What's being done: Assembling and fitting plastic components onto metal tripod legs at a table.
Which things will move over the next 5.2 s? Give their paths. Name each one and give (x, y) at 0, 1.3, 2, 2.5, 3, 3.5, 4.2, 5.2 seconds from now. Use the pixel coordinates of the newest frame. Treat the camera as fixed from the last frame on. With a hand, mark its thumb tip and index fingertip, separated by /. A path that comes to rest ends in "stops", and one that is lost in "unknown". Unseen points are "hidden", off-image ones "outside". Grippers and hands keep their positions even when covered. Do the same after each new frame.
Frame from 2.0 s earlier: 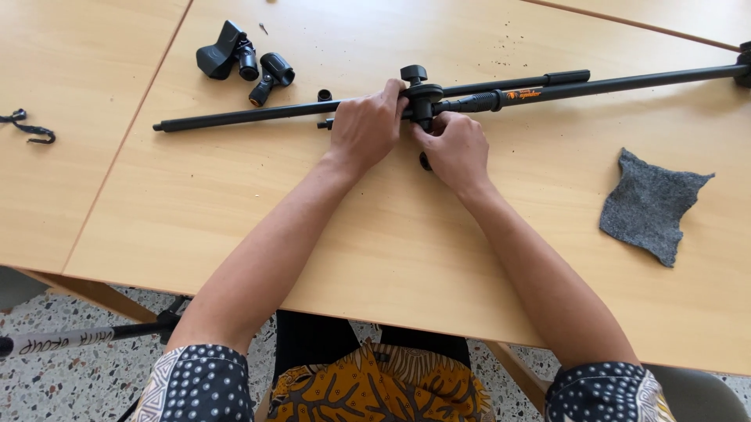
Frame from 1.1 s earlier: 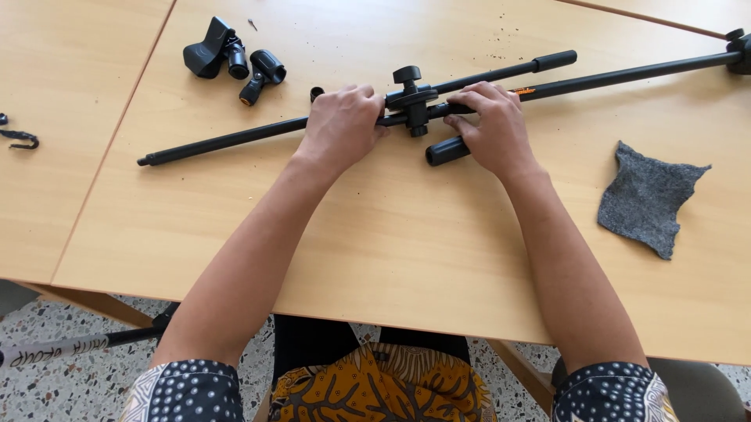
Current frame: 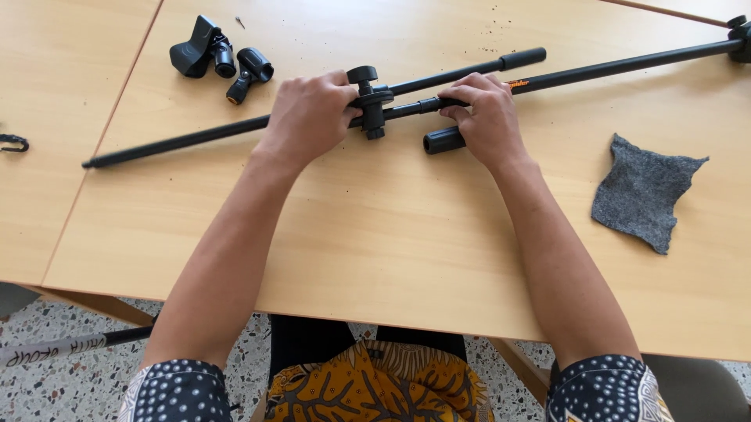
black microphone stand with boom arm and clamp: (373, 108) (357, 110) (363, 107) (359, 107) (364, 104) (366, 103) (362, 106) (373, 100)
left hand: (359, 111)/(346, 111) (341, 93)/(335, 101) (349, 90)/(338, 106) (349, 88)/(337, 106) (350, 88)/(340, 102) (350, 88)/(338, 102) (339, 128)/(351, 93) (355, 111)/(336, 114)
right hand: (443, 110)/(439, 97) (445, 108)/(450, 84) (357, 120)/(386, 118) (370, 128)/(385, 112) (357, 116)/(389, 129) (358, 112)/(388, 125) (355, 113)/(386, 114) (367, 115)/(387, 97)

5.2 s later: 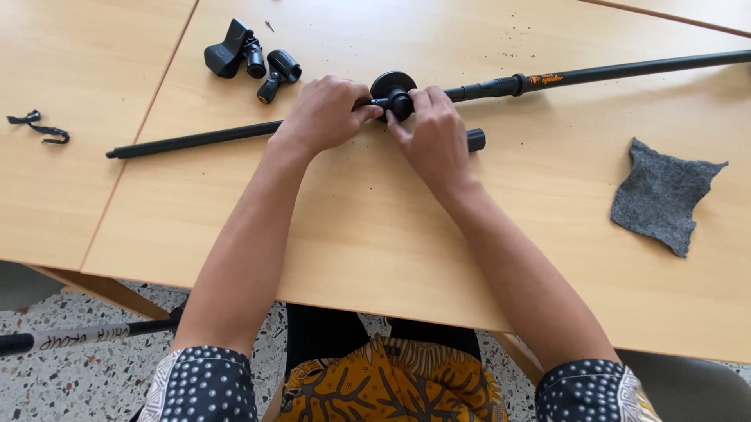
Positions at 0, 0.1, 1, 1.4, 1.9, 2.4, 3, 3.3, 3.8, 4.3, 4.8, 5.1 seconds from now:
black microphone stand with boom arm and clamp: (397, 98) (397, 96) (399, 98) (401, 98) (400, 98) (401, 97) (406, 104) (403, 105) (402, 94) (405, 101) (408, 104) (410, 106)
left hand: (379, 109)/(360, 111) (378, 108)/(360, 110) (381, 108)/(368, 114) (382, 108)/(372, 116) (382, 106)/(370, 117) (383, 107)/(373, 117) (386, 99)/(371, 105) (388, 111)/(378, 101) (387, 109)/(373, 75) (409, 128)/(386, 84) (388, 102)/(386, 87) (394, 104)/(366, 98)
right hand: (390, 113)/(411, 95) (392, 112)/(411, 95) (393, 115)/(423, 105) (397, 105)/(425, 120) (391, 106)/(425, 117) (393, 106)/(425, 118) (416, 115)/(420, 83) (420, 138)/(415, 91) (408, 112)/(418, 99) (422, 110)/(425, 76) (433, 100)/(431, 81) (441, 100)/(440, 78)

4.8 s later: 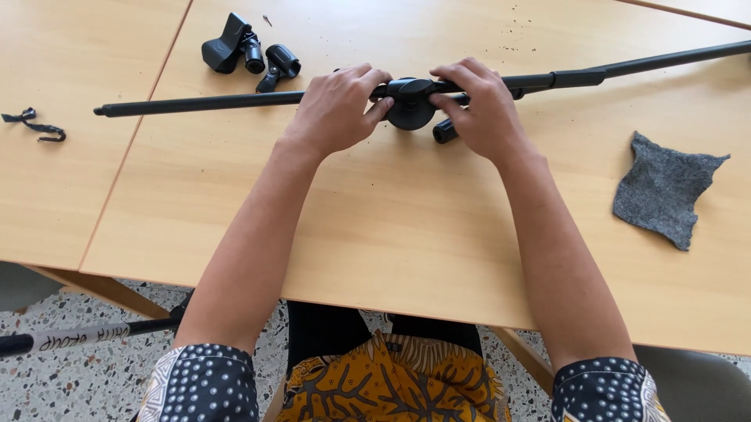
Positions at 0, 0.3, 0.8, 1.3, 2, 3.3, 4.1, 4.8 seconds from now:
left hand: (389, 99)/(386, 84) (395, 101)/(366, 95) (395, 102)/(376, 91) (369, 104)/(370, 85) (382, 98)/(369, 98) (397, 92)/(404, 77) (398, 92)/(404, 82) (391, 89)/(400, 82)
right hand: (434, 96)/(432, 78) (442, 97)/(442, 75) (414, 100)/(419, 67) (417, 91)/(424, 83) (416, 87)/(432, 86) (404, 83)/(422, 62) (403, 100)/(430, 74) (396, 84)/(428, 77)

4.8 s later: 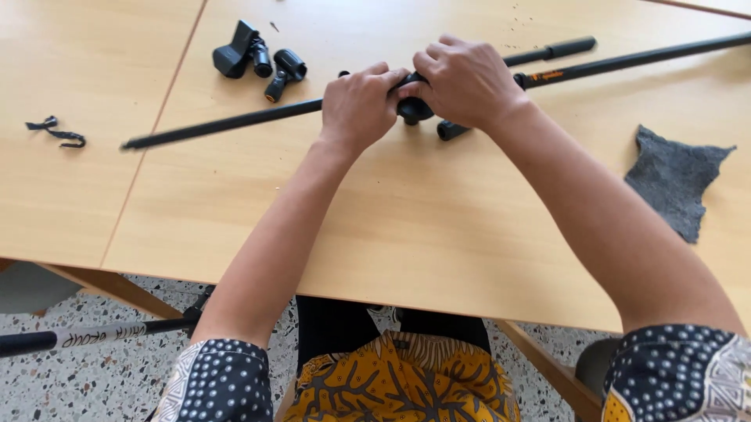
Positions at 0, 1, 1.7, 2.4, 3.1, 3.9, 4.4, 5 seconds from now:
black microphone stand with boom arm and clamp: (412, 98) (419, 103) (405, 103) (402, 117) (416, 105) (411, 104) (413, 106) (441, 90)
left hand: (397, 87)/(405, 81) (398, 93)/(403, 96) (393, 94)/(381, 108) (396, 133)/(380, 123) (410, 111)/(391, 114) (397, 102)/(402, 94) (397, 102)/(405, 91) (392, 94)/(380, 91)
right hand: (401, 83)/(432, 75) (415, 85)/(440, 87) (414, 132)/(435, 100) (435, 122)/(435, 112) (416, 117)/(434, 97) (398, 68)/(442, 81) (397, 63)/(431, 79) (444, 51)/(469, 72)

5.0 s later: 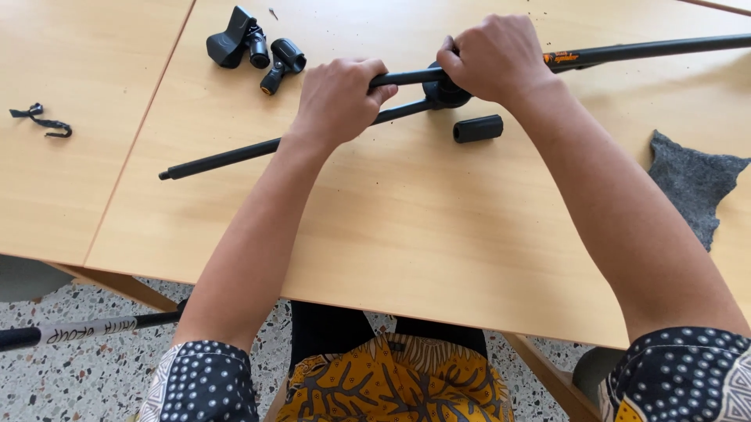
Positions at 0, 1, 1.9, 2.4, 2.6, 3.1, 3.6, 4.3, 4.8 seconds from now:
left hand: (393, 88)/(381, 85) (415, 78)/(420, 66) (417, 77)/(411, 75) (458, 121)/(432, 60) (463, 108)/(437, 62) (465, 107)/(425, 85) (462, 110)/(432, 81) (466, 98)/(427, 87) (459, 99)/(429, 83)
right hand: (450, 43)/(476, 67) (441, 39)/(480, 70) (437, 44)/(468, 49) (442, 45)/(470, 60) (445, 43)/(472, 58) (452, 38)/(471, 65) (449, 38)/(481, 60) (450, 38)/(475, 62) (449, 41)/(485, 59)

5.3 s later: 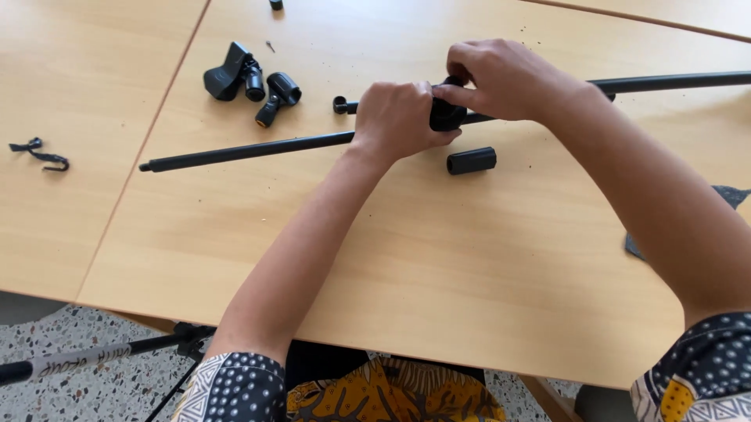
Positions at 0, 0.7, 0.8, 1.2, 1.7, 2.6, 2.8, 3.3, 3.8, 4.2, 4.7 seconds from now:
black microphone stand with boom arm and clamp: (445, 108) (448, 108) (447, 106) (443, 105) (438, 103) (433, 101) stops
left hand: (456, 129)/(418, 112) (452, 124)/(417, 112) (450, 123)/(415, 113) (451, 133)/(410, 109) (395, 103)/(372, 104) (419, 101)/(405, 91) (418, 103)/(403, 92) (426, 102)/(398, 96) stops
right hand: (439, 92)/(459, 81) (450, 96)/(451, 82) (469, 111)/(437, 70) (465, 108)/(459, 101) (450, 106)/(448, 90) (442, 98)/(459, 87) (438, 100)/(469, 90) (471, 102)/(479, 87) (514, 103)/(510, 82) (482, 108)/(480, 88) (505, 107)/(503, 84)

